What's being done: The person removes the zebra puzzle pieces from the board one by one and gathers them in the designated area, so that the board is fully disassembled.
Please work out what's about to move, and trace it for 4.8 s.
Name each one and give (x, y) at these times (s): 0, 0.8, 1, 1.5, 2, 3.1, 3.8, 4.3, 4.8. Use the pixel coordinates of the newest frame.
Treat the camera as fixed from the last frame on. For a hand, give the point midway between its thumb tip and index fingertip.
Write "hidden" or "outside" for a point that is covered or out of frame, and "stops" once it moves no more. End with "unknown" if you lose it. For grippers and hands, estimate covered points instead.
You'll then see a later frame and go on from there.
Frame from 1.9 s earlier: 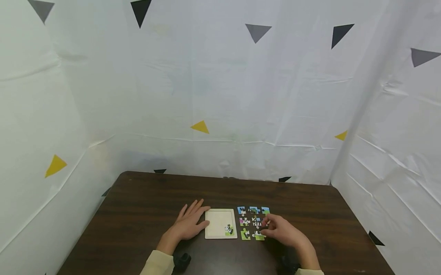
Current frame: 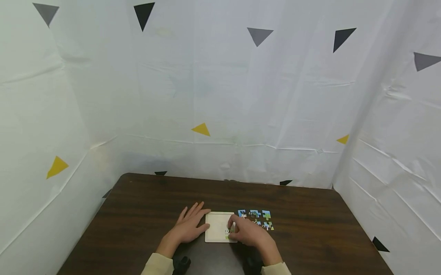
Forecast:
green and white zebra corner puzzle piece: (229, 234) (229, 233) (229, 233) (229, 232) (229, 234) (235, 234) (254, 231) (270, 230) (273, 237)
right hand: (230, 228) (230, 228) (230, 227) (229, 227) (231, 225) (235, 225) (254, 220) (268, 221) (273, 227)

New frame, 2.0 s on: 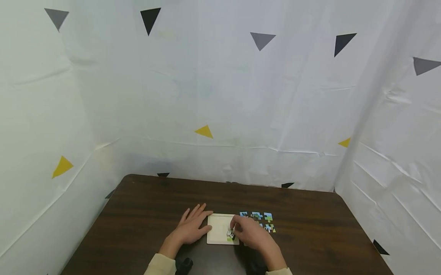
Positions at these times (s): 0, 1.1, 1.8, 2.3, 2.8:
green and white zebra corner puzzle piece: (232, 235) (237, 236) (256, 233) (272, 232) (275, 239)
right hand: (233, 226) (237, 227) (256, 221) (270, 223) (275, 228)

